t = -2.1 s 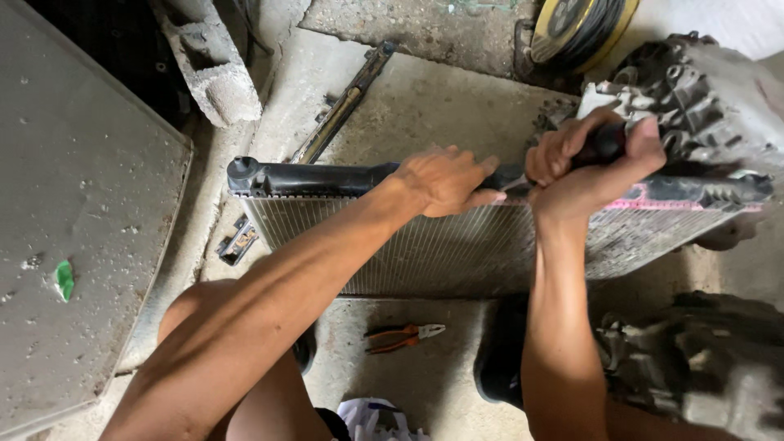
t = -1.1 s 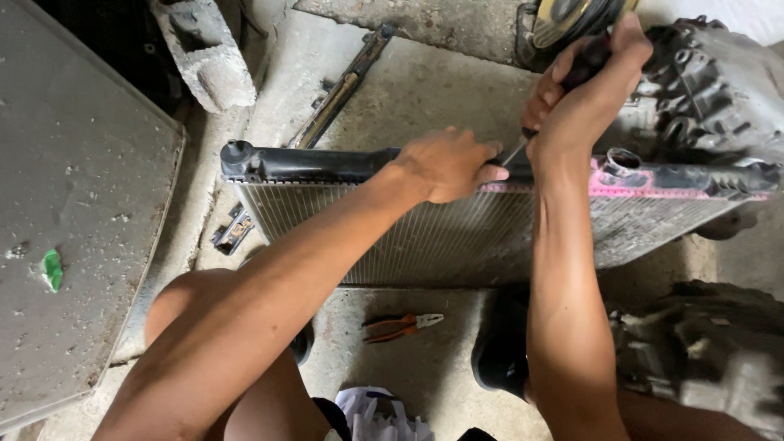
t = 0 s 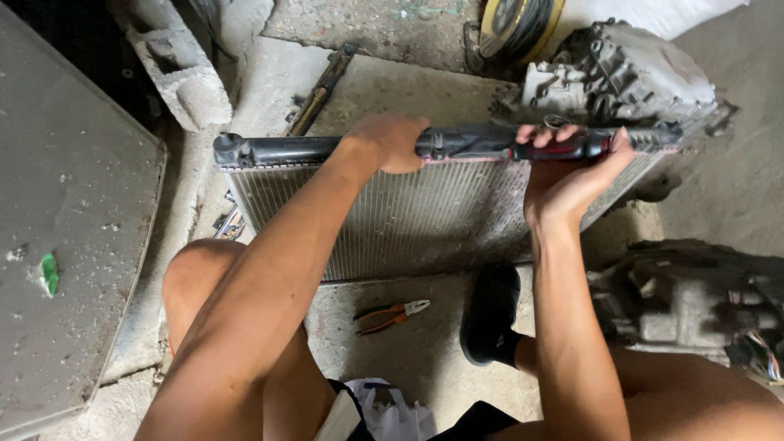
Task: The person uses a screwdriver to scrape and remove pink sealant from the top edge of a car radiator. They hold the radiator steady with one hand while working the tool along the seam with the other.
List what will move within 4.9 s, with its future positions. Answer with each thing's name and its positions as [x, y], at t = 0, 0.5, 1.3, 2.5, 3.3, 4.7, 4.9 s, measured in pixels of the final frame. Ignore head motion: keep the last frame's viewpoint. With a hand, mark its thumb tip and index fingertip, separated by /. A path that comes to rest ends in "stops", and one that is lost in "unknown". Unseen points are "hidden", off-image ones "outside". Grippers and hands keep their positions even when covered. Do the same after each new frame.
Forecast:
dark-handled screwdriver: [537, 151] [461, 97] [403, 108] [422, 99] [381, 102] [540, 83] [537, 103]
car radiator: [443, 201] [438, 200] [425, 199] [430, 198] [426, 200] [429, 200] [435, 198]
left hand: [414, 162]/[424, 126] [401, 178]/[401, 139] [398, 187]/[397, 142] [391, 179]/[408, 121] [395, 180]/[403, 142] [405, 170]/[413, 126] [416, 167]/[424, 125]
right hand: [635, 135]/[573, 141] [496, 34]/[463, 108] [401, 49]/[404, 106] [398, 30]/[398, 58] [364, 48]/[377, 94] [610, 12]/[562, 48] [616, 53]/[575, 71]

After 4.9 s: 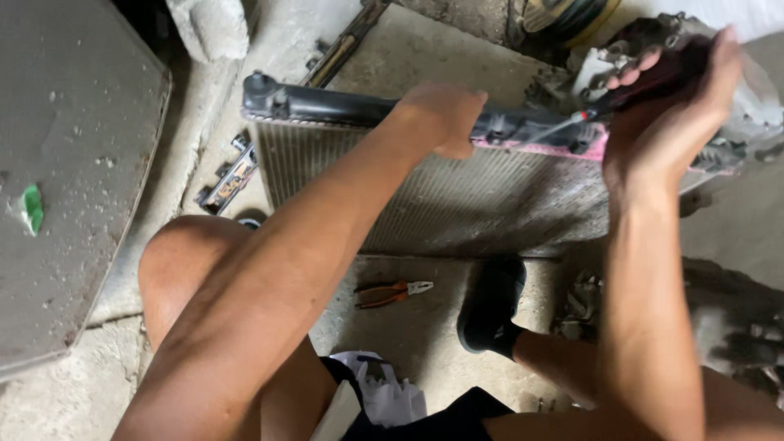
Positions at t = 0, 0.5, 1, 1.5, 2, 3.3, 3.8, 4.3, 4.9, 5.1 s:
dark-handled screwdriver: [619, 98] [627, 132] [632, 155] [649, 117] [633, 149] [595, 72] [765, 70] outside [650, 118] [589, 138]
car radiator: [472, 184] [488, 189] [486, 191] [481, 186] [478, 179] [479, 194] [466, 209] [460, 216] [462, 209] [467, 211]
left hand: [458, 147]/[474, 100] [470, 153]/[456, 118] [489, 156]/[465, 125] [505, 134]/[472, 122] [525, 160]/[485, 129] [535, 161]/[496, 131] [476, 174]/[489, 133] [455, 190]/[470, 156] [431, 198]/[453, 150] [419, 192]/[436, 145]
right hand: [737, 55]/[674, 67] [700, 119]/[680, 104] [603, 114]/[622, 137] [757, 95]/[639, 126] [711, 153]/[610, 161] [672, 3]/[599, 61] outside outside outside/[658, 95] [686, 80]/[571, 125]

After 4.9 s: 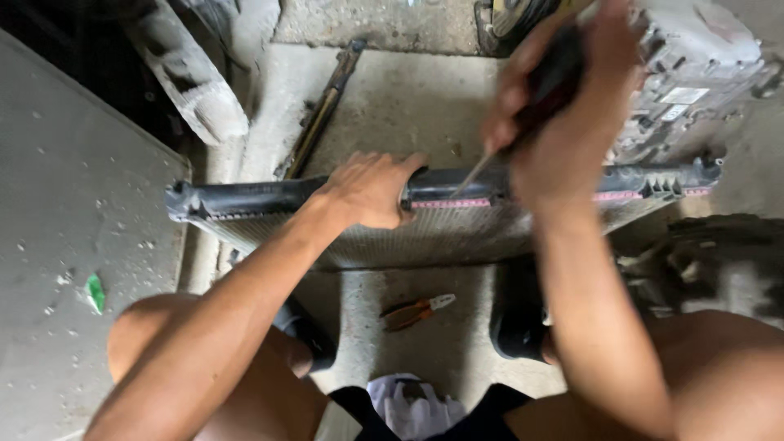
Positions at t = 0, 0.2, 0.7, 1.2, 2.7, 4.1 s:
dark-handled screwdriver: [527, 113] [482, 141] [487, 147] [472, 167] [480, 143] [485, 165]
car radiator: [439, 220] [444, 221] [436, 213] [433, 211] stops
left hand: [407, 216]/[418, 169] [395, 214]/[402, 169] [393, 207]/[402, 154] [434, 194]/[410, 164] [432, 186]/[405, 157] [409, 155]/[391, 175]
right hand: [622, 29]/[532, 91] [531, 79]/[472, 132] [534, 107]/[480, 153] [511, 146]/[460, 175] [525, 110]/[474, 160] [514, 145]/[475, 177]

